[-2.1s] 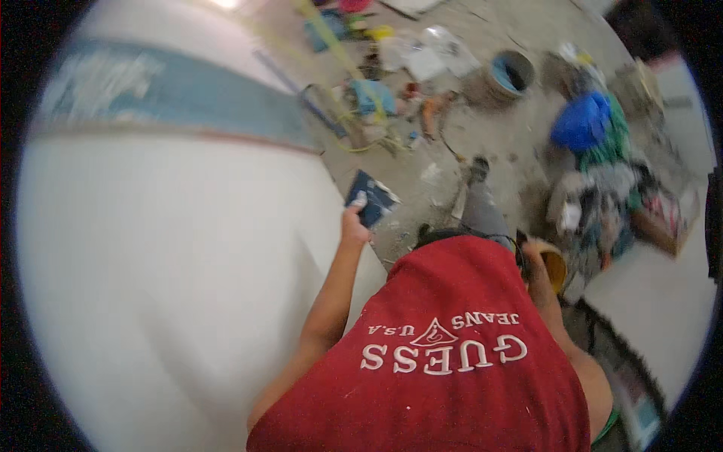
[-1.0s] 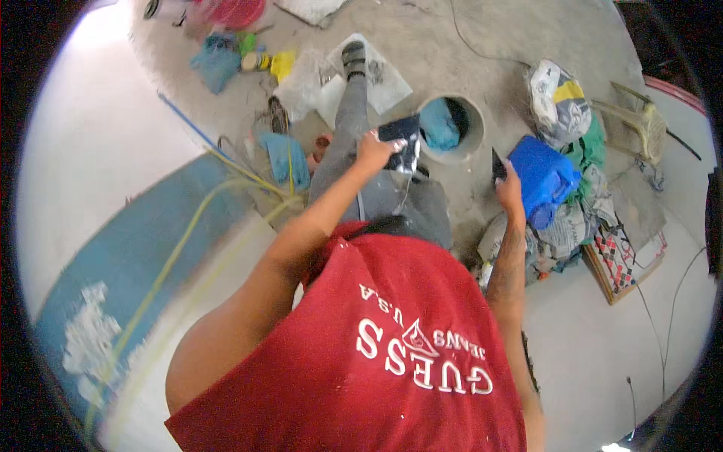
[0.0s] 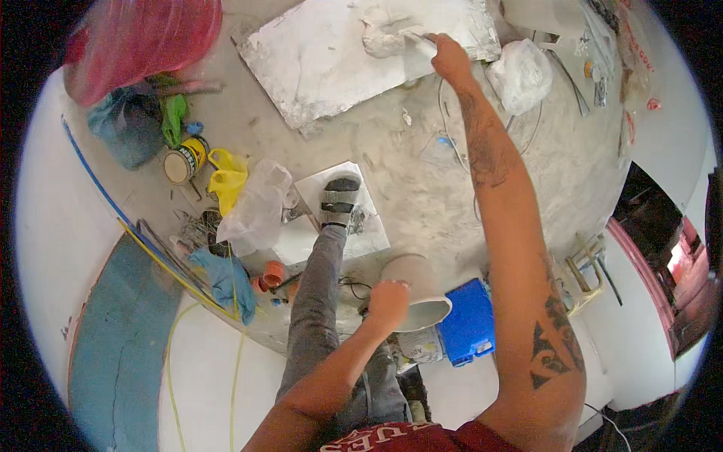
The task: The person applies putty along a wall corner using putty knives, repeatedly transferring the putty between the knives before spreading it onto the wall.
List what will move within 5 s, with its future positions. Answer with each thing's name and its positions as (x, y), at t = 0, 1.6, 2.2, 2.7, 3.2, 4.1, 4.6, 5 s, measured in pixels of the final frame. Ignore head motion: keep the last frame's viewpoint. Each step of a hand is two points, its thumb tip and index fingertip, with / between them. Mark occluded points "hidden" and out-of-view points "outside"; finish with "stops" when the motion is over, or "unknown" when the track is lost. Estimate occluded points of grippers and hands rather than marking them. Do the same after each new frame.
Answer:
blue steel putty knife: (398, 284) (400, 283) (396, 303) outside outside outside outside outside
dark steel putty knife: (418, 41) (392, 64) (492, 316) outside outside outside outside outside
lump of white putty: (384, 40) (384, 43) (475, 298) outside outside outside outside outside
left hand: (403, 295)/(401, 294) (403, 291)/(402, 291) (395, 292)/(391, 286) outside outside outside outside outside
right hand: (435, 53)/(424, 37) (399, 71)/(398, 71) (489, 314)/(490, 288) outside outside outside outside outside

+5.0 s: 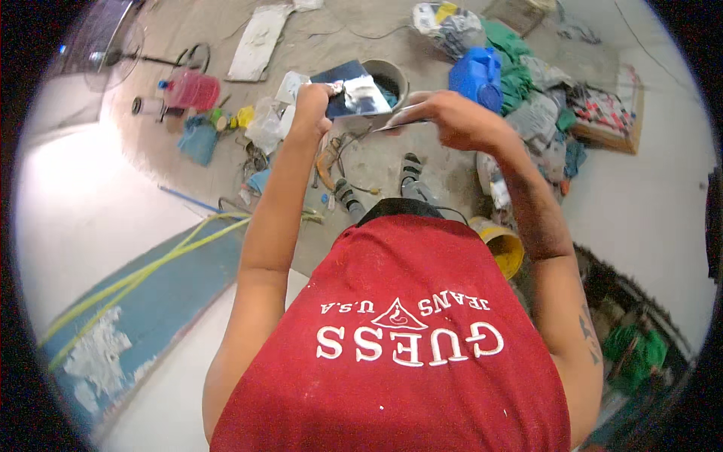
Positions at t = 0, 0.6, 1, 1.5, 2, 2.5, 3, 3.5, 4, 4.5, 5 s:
blue steel putty knife: (348, 90) (358, 126) (312, 188) (277, 226) (280, 218) (284, 244) (291, 268) (313, 209) (325, 199) (309, 184) (280, 232)
dark steel putty knife: (404, 122) (390, 139) (339, 231) (286, 256) (307, 270) (337, 256) (319, 234) (307, 219) (338, 211) (346, 236) (312, 219)
lump of white putty: (364, 93) (371, 127) (324, 187) (270, 242) (288, 214) (305, 242) (306, 269) (328, 206) (337, 207) (328, 237) (296, 219)
left hand: (335, 86)/(340, 85) (344, 117)/(346, 118) (299, 180)/(301, 184) (257, 221)/(261, 221) (262, 214)/(263, 211) (283, 260)/(267, 238) (269, 267)/(275, 259) (288, 203)/(297, 202) (319, 186)/(323, 187) (294, 180)/(298, 181) (274, 237)/(275, 228)
right hand: (442, 125)/(395, 121) (433, 149)/(383, 139) (377, 226)/(334, 231) (323, 248)/(276, 258) (339, 263)/(303, 272) (343, 267)/(323, 239) (383, 220)/(351, 217) (352, 215)/(309, 214) (352, 209)/(331, 206) (352, 235)/(331, 222) (335, 239)/(300, 206)

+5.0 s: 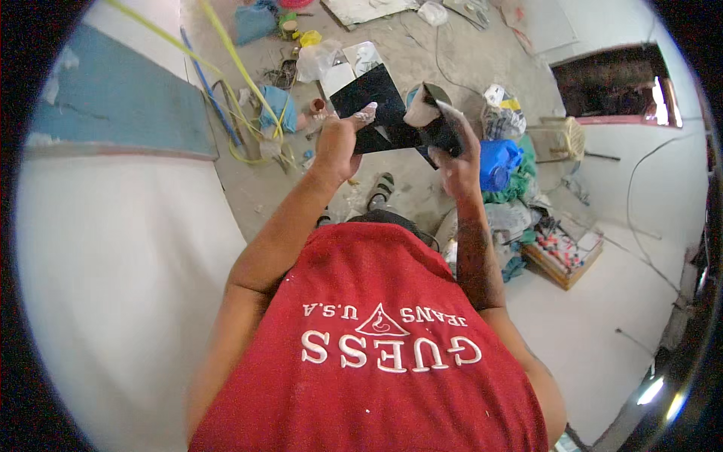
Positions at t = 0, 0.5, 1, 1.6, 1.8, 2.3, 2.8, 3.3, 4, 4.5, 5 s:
blue steel putty knife: (375, 111) (372, 114) (362, 103) (350, 96) (347, 94) (365, 106) (369, 80) (383, 84) (396, 100) (377, 108) (353, 112)
dark steel putty knife: (436, 122) (431, 133) (425, 144) (375, 164) (436, 131) (387, 147) (467, 144) (418, 134) (470, 158) (424, 154) (421, 115)
lump of white putty: (420, 111) (409, 138) (390, 115) (373, 104) (373, 103) (385, 124) (398, 86) (408, 100) (463, 125) (408, 119) (372, 125)
left hand: (368, 108)/(370, 105) (363, 110)/(364, 101) (362, 100)/(359, 97) (350, 93)/(342, 101) (346, 93)/(338, 95) (366, 110)/(359, 115) (366, 78)/(362, 79) (387, 82)/(379, 87) (400, 126)/(405, 98) (377, 109)/(384, 102) (342, 101)/(343, 103)
right hand: (433, 152)/(438, 105) (419, 186)/(409, 164) (444, 163)/(423, 128) (413, 174)/(381, 151) (447, 151)/(416, 120) (413, 167)/(386, 138) (466, 158)/(453, 126) (445, 159)/(420, 126) (458, 173)/(490, 133) (437, 163)/(426, 134) (432, 123)/(414, 98)

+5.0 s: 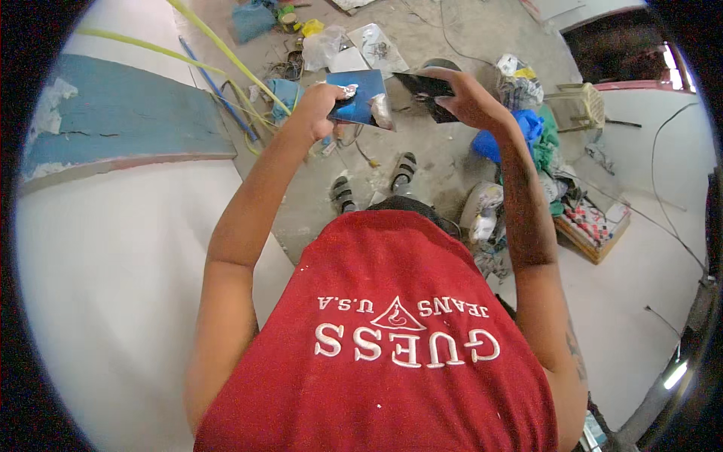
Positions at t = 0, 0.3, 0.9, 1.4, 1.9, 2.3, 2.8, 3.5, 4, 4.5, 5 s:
blue steel putty knife: (360, 98) (343, 100) (313, 140) (328, 100) (349, 124) (339, 146) (346, 151) (311, 209) (270, 225) (203, 249) (169, 249)
dark steel putty knife: (429, 95) (377, 113) (365, 151) (463, 132) (453, 117) (401, 165) (425, 125) (436, 107) (406, 137) (366, 178) (192, 267)
lump of white putty: (381, 110) (361, 116) (344, 141) (469, 106) (466, 95) (375, 153) (376, 153) (324, 202) (283, 215) (210, 242) (173, 239)
left hand: (347, 89)/(348, 92) (341, 90)/(341, 88) (325, 137)/(322, 138) (320, 105)/(317, 91) (351, 129)/(347, 111) (340, 139)/(340, 126) (337, 142)/(332, 123) (303, 213)/(308, 190) (255, 239)/(263, 206) (195, 251)/(198, 238) (167, 251)/(170, 247)
right hand: (442, 101)/(420, 77) (387, 114)/(369, 103) (362, 151)/(351, 140) (478, 126)/(474, 108) (474, 130)/(465, 110) (412, 172)/(382, 134) (424, 182)/(416, 165) (439, 98)/(433, 90) (411, 121)/(403, 113) (351, 165)/(340, 151) (209, 266)/(174, 267)

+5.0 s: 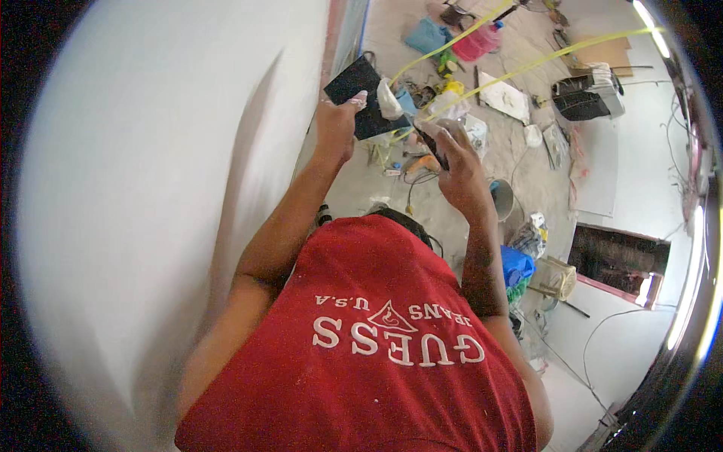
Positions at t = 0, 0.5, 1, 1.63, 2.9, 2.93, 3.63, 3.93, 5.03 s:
blue steel putty knife: (364, 98) (355, 93) (355, 94) (329, 138) (344, 138) (344, 139) (346, 136) stops
dark steel putty knife: (432, 145) (396, 139) (423, 158) (412, 102) (353, 5) (349, 3) outside outside outside
lump of white putty: (389, 99) (379, 98) (379, 103) (344, 146) (352, 142) (352, 143) (355, 140) stops
left hand: (364, 97)/(363, 97) (360, 97)/(349, 102) (356, 97)/(353, 95) (325, 142)/(328, 137) (342, 146)/(345, 137) (342, 146)/(345, 138) (345, 141)/(348, 136) (344, 148)/(348, 139) (344, 149)/(350, 138)
right hand: (442, 163)/(422, 123) (415, 161)/(390, 121) (430, 176)/(423, 142) (426, 106)/(422, 95) (373, 12)/outside (367, 8)/outside outside outside outside

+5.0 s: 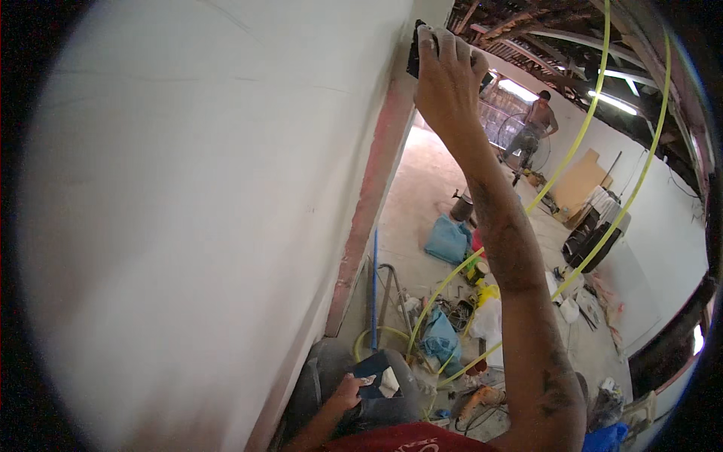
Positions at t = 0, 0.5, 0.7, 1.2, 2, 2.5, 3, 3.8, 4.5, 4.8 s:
dark steel putty knife: (435, 54) (422, 55) (418, 55) (443, 69) (435, 92) (423, 125) (426, 124) (441, 82) (419, 152) (394, 232)
right hand: (436, 68)/(428, 31) (427, 67)/(421, 36) (413, 68)/(415, 40) (410, 75)/(408, 51) (400, 98)/(401, 75) (389, 134)/(394, 108) (431, 141)/(424, 109) (414, 92)/(407, 68) (385, 170)/(385, 143) (375, 244)/(367, 218)

